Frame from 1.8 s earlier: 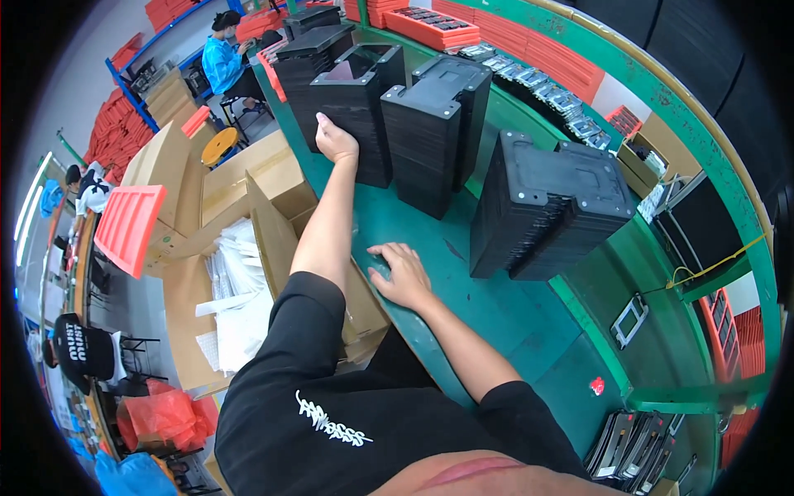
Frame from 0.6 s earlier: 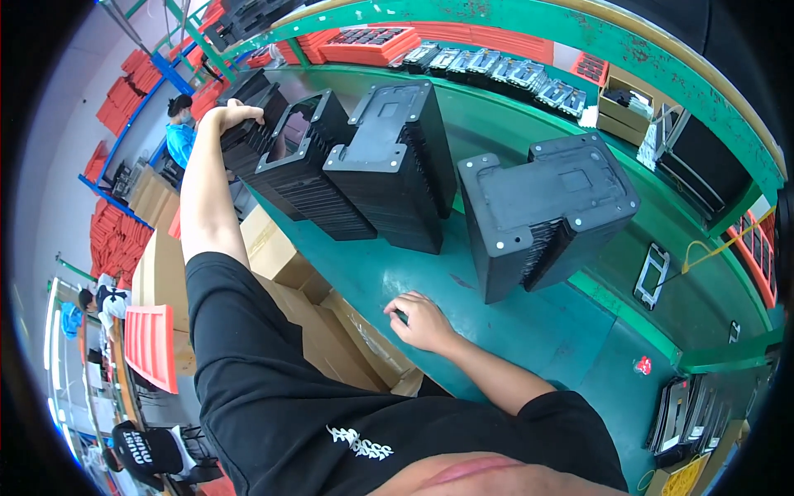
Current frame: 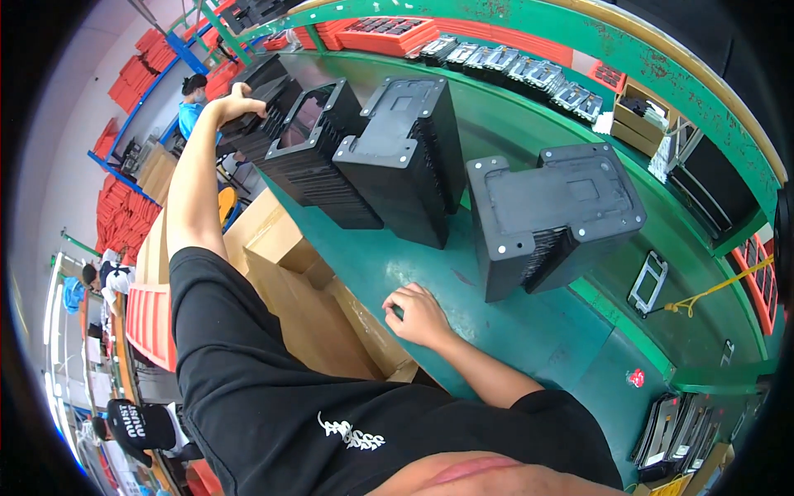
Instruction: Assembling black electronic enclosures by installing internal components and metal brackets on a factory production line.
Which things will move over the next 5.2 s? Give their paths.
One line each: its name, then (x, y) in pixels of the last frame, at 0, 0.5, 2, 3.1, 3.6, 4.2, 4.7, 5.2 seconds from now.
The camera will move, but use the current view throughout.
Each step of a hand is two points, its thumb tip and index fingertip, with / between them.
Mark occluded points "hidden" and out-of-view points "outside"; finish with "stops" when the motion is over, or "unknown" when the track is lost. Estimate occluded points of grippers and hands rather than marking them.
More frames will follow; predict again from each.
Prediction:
tall stack of black trays: (548, 223) (548, 223) (536, 241) (529, 321) (600, 351) (598, 380) (607, 380) (623, 396)
small bunch of black trays: (263, 109) (283, 117) (299, 130) (299, 130) (299, 130) hidden hidden hidden
silver metal phone frame: (648, 283) (648, 283) (648, 283) (634, 257) (691, 383) (645, 351) (647, 365) (647, 365)
black plastic fixture tray: (556, 198) (556, 198) (536, 179) (537, 289) (627, 313) (642, 346) (640, 366) (640, 366)
left hand: (258, 109)/(248, 93) (298, 109)/(281, 84) (497, 265)/(455, 195) (470, 359)/(477, 339) (525, 368)/(540, 283) (533, 372)/(550, 285) (523, 359)/(537, 307) (497, 394)/(505, 366)
right hand: (390, 313)/(391, 310) (389, 310)/(390, 308) (577, 282)/(593, 265) (657, 256)/(660, 256) (725, 368)/(732, 360) (656, 344)/(698, 322) (685, 402)/(692, 397) (631, 451)/(644, 441)

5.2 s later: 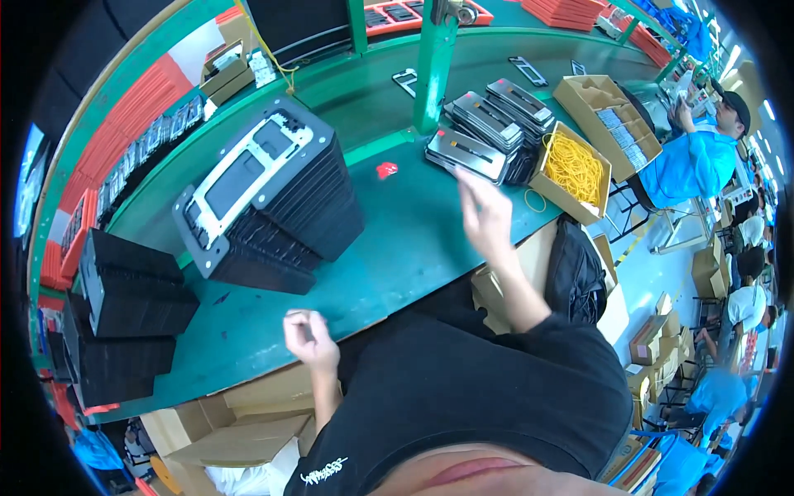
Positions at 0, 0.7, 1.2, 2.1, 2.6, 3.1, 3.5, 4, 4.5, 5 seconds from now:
black phone screen: hidden (389, 266) (369, 250) (155, 182) (256, 142) (251, 162) (251, 172) (250, 181) (247, 188) (245, 187)
pin tool on yellow cord: (223, 153) (223, 153) (223, 153) (223, 153) (223, 153) (223, 153) (223, 153) (223, 153) (298, 81) (325, 235)
left hand: (322, 316)/(300, 298) (419, 293)/(369, 236) (387, 274)/(374, 231) (152, 301)/(171, 207) (259, 181)/(205, 115) (260, 202)/(188, 124) (235, 208)/(181, 143) (197, 247)/(198, 201) (206, 250)/(198, 210) (215, 257)/(205, 213)
right hand: (459, 193)/(452, 176) (391, 248)/(386, 243) (384, 172)/(388, 174) (351, 170)/(319, 160) (324, 85)/(302, 68) (308, 139)/(275, 85) (312, 138)/(274, 86) (312, 108)/(283, 98) (333, 83)/(325, 80) (310, 252)/(276, 244)

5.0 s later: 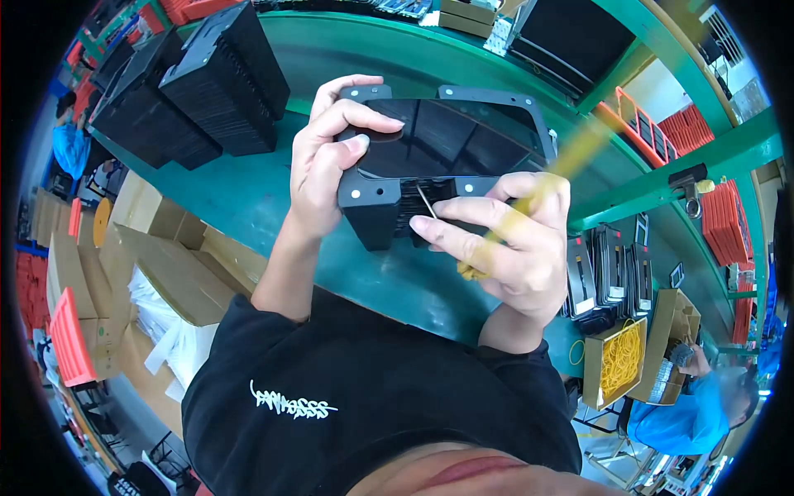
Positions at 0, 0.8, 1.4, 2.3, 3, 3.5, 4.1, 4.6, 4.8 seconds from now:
silver metal phone frame: (612, 185) (612, 185) (537, 144) (595, 125) (422, 157) (402, 165) (435, 146) stops
pin tool on yellow cord: (449, 236) (611, 148) (538, 105) stops
left hand: (358, 162)/(385, 114) (304, 148)/(298, 139) (300, 212)/(286, 181) (312, 207)/(296, 173) (377, 202)/(359, 103) (390, 212)/(362, 120) (421, 230)/(379, 147) (415, 242)/(384, 159) (420, 247)/(383, 161)
right hand: (442, 251)/(429, 221) (592, 135)/(588, 128) (540, 137)/(541, 131) (591, 133)/(593, 138) (481, 133)/(497, 125) (476, 143)/(489, 131) (469, 137)/(486, 67) (477, 138)/(513, 96) (477, 146)/(519, 141)

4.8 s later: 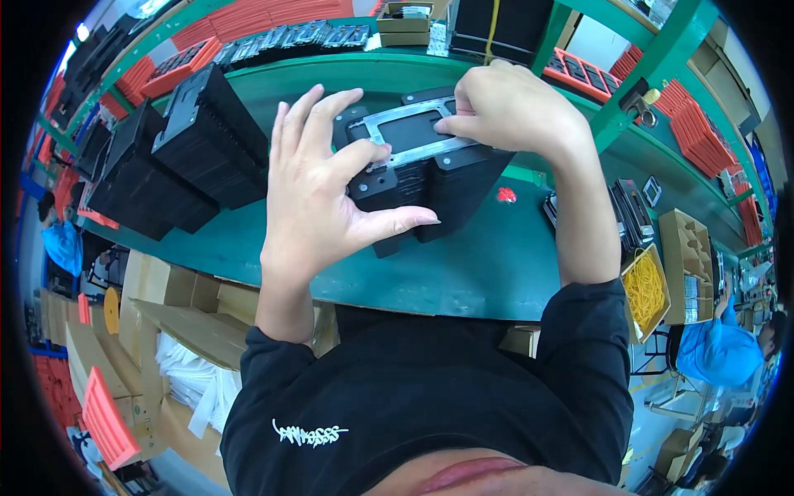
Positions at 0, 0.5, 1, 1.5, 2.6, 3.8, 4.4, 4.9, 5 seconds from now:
silver metal phone frame: (416, 133) (413, 132) (414, 134) (433, 132) stops
black phone screen: hidden hidden hidden hidden (490, 266) (451, 258) (421, 250) (408, 103) (414, 104)
left hand: (423, 219)/(373, 157) (417, 216)/(370, 148) (422, 213)/(370, 155) (349, 393)/(400, 332) (486, 304)/(485, 244) (449, 284)/(455, 252) (377, 282)/(431, 245) (378, 159)/(365, 84) (400, 134)/(372, 59)
right hand: (445, 129)/(478, 116) (449, 120)/(480, 120) (453, 124)/(475, 88) (549, 164)/(567, 141) (506, 257)/(503, 240) (516, 221)/(512, 221) (504, 221)/(494, 193) (521, 178)/(507, 157) (547, 129)/(533, 116)

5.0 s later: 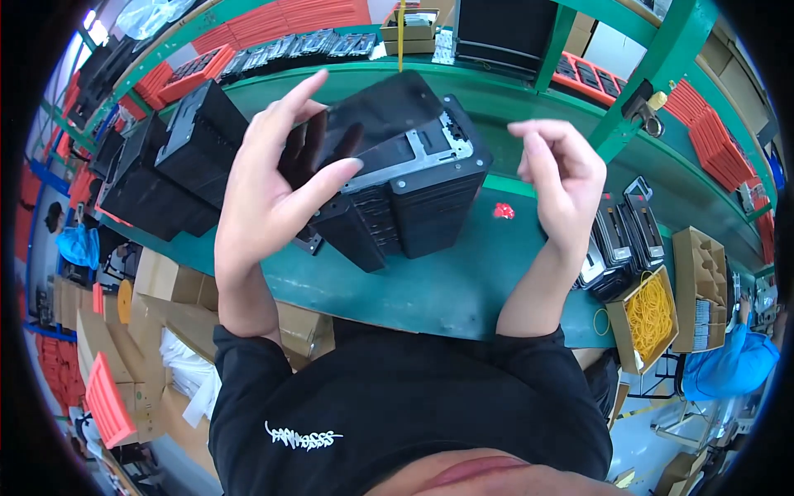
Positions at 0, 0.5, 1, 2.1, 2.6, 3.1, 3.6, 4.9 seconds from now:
silver metal phone frame: (547, 158) (547, 158) (547, 158) hidden hidden hidden hidden (511, 131)
black phone screen: (362, 126) (409, 133) (399, 143) (386, 155) (383, 153) (382, 154) hidden hidden
black plastic fixture tray: (399, 164) (399, 164) (399, 164) (397, 165) (393, 159) (395, 159) (312, 193) (305, 225)
pin tool on yellow cord: (460, 92) (460, 92) (460, 92) (460, 92) (413, 228) (401, 233) (578, 134) (384, 112)
left hand: (344, 160)/(321, 83) (398, 165)/(390, 75) (384, 178)/(374, 82) (309, 184)/(328, 137) (319, 185)/(330, 143) (357, 218)/(331, 141) (308, 178)/(295, 168) (321, 241)/(290, 210)
right hand: (522, 142)/(508, 128) (479, 122)/(465, 86) (462, 138)/(460, 87) (472, 109)/(467, 100) (419, 222)/(411, 224) (413, 233)/(408, 241) (586, 111)/(595, 124) (522, 130)/(527, 132)

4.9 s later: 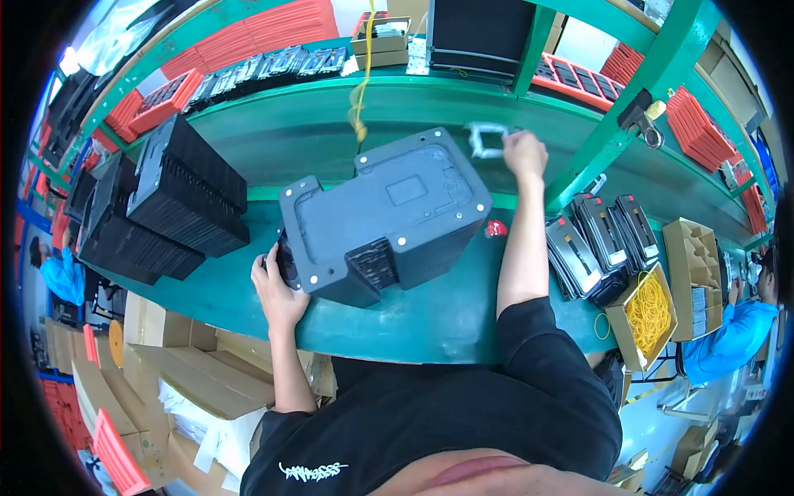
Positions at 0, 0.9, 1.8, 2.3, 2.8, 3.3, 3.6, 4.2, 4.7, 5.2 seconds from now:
silver metal phone frame: (493, 140) (366, 206) (466, 196) stops
black phone screen: hidden hidden hidden (504, 336) (534, 387) (527, 379) (523, 354) (474, 341) (429, 294) (320, 196)
black plastic fixture tray: (289, 260) hidden hidden hidden hidden hidden hidden hidden (294, 280) hidden
left hand: (308, 276)/(273, 248) (369, 291)/(320, 216) (434, 378)/(456, 328) (506, 364)/(513, 306) (509, 399)/(549, 364) (504, 389)/(534, 358) (506, 376)/(525, 360) (464, 353)/(485, 330) (369, 317)/(453, 289) (304, 275)/(265, 161)
right hand: (504, 139)/(509, 140) (402, 183)/(431, 192) (550, 297)/(548, 285) (525, 337)/(524, 323) (557, 387)/(559, 378) (551, 393)/(545, 385) (584, 399)/(577, 385) (511, 236)/(517, 232) (496, 320)/(474, 281) (495, 210)/(477, 195)

